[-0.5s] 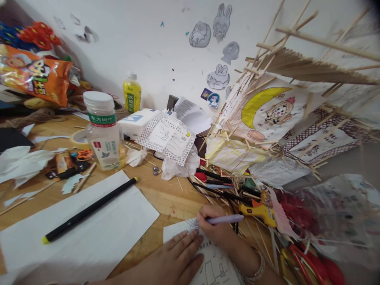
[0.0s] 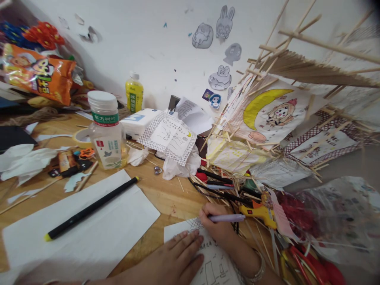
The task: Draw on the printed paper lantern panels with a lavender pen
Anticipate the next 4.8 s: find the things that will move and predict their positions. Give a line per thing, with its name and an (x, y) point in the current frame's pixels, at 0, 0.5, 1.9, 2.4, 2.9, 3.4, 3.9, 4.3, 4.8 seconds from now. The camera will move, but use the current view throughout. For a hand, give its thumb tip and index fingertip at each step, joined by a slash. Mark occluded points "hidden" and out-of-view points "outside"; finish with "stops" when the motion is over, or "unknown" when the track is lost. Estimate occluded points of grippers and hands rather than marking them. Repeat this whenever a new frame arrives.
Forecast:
lavender pen: (224, 219) (230, 216) (212, 215) (213, 216) (215, 214) (216, 214) (217, 219) (216, 221) (218, 218)
right hand: (201, 211)/(209, 223) (204, 208)/(208, 220) (194, 215)/(194, 225) (195, 214)/(197, 226) (198, 214)/(200, 225) (199, 213)/(202, 226) (198, 217)/(201, 230) (198, 218)/(203, 231) (199, 214)/(204, 228)

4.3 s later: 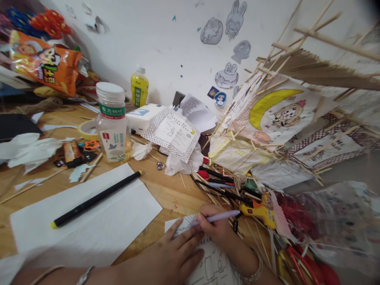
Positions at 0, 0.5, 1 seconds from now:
right hand: (198, 214)/(204, 227) (200, 210)/(204, 224) (202, 206)/(205, 220)

